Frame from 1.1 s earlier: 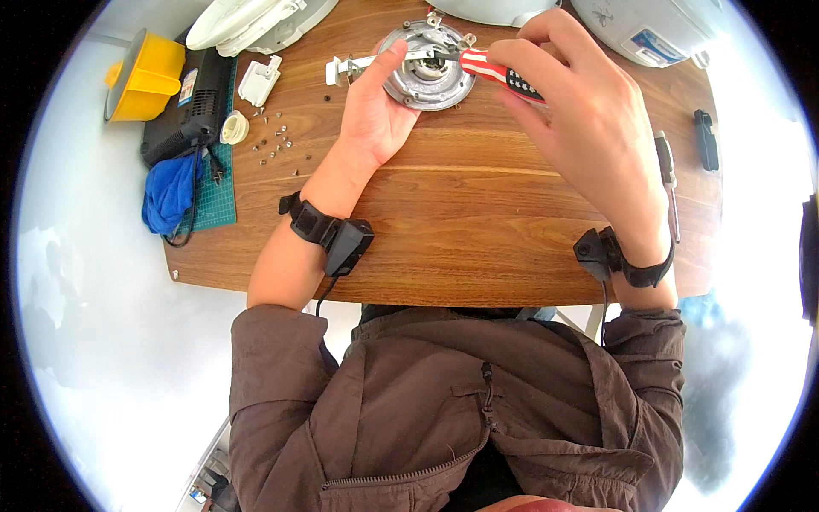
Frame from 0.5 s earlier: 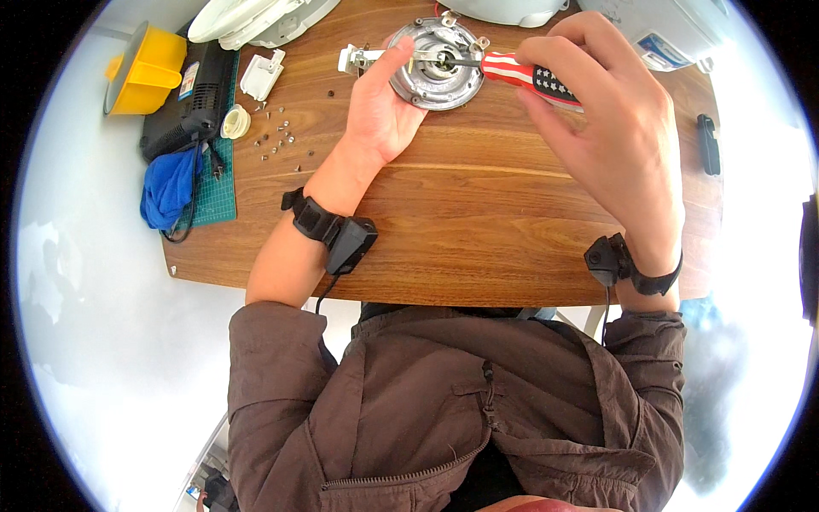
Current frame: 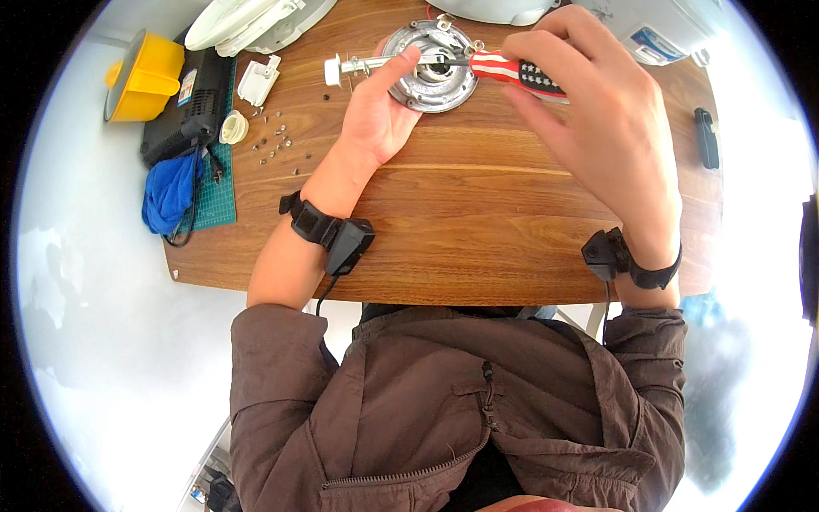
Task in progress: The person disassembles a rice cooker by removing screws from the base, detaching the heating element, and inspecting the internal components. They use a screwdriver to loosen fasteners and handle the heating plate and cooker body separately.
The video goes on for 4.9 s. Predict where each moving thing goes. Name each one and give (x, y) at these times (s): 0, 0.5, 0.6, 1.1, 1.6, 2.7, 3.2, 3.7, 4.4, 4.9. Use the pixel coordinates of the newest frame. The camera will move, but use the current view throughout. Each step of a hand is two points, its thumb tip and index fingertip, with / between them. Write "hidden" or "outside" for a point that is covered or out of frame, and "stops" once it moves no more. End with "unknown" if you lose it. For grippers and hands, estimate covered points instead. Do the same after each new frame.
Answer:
round metal heating plate with switch lever: (431, 67) (431, 67) (431, 67) (433, 67) (430, 64) (428, 62) (430, 63) (436, 66) (474, 119) (471, 110)
stars-and-stripes handled screwdriver: (502, 69) (493, 72) (491, 72) (525, 74) (566, 76) (577, 105) (571, 97) stops
left hand: (411, 49)/(423, 35) (414, 52)/(422, 35) (415, 53)/(421, 34) (412, 50)/(419, 34) (402, 43)/(417, 33) (388, 35)/(423, 29) (391, 36)/(423, 30) (425, 55)/(427, 34) (481, 127)/(484, 86) (480, 119)/(478, 74)
right hand: (523, 77)/(531, 54) (528, 84)/(534, 57) (522, 82)/(527, 56) (546, 85)/(549, 50) (606, 93)/(614, 59) (593, 131)/(610, 99) (599, 133)/(620, 92) (496, 15)/outside (442, 52)/(425, 26) (448, 42)/(432, 16)

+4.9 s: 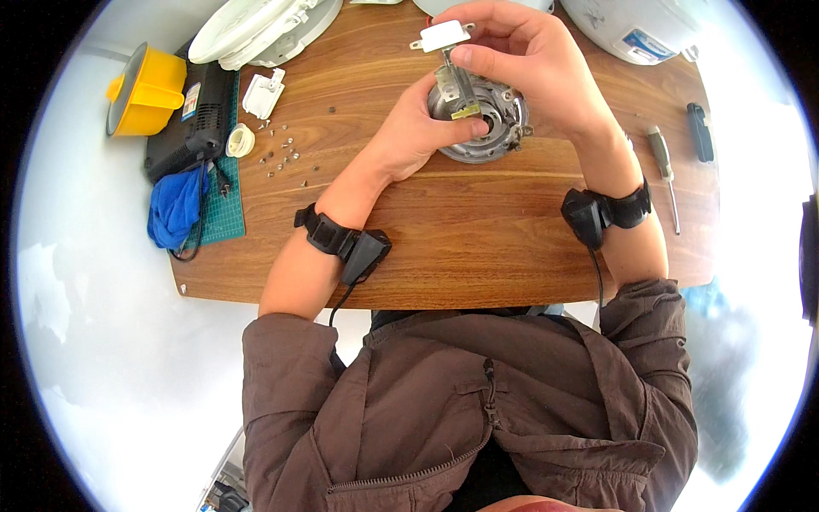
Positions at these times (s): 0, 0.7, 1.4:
round metal heating plate with switch lever: (477, 118) (482, 101) (628, 69)
left hand: (485, 127)/(480, 83) (419, 65)/(465, 64) (400, 32)/(419, 17)
right hand: (455, 54)/(437, 28) (512, 11)/outside unknown

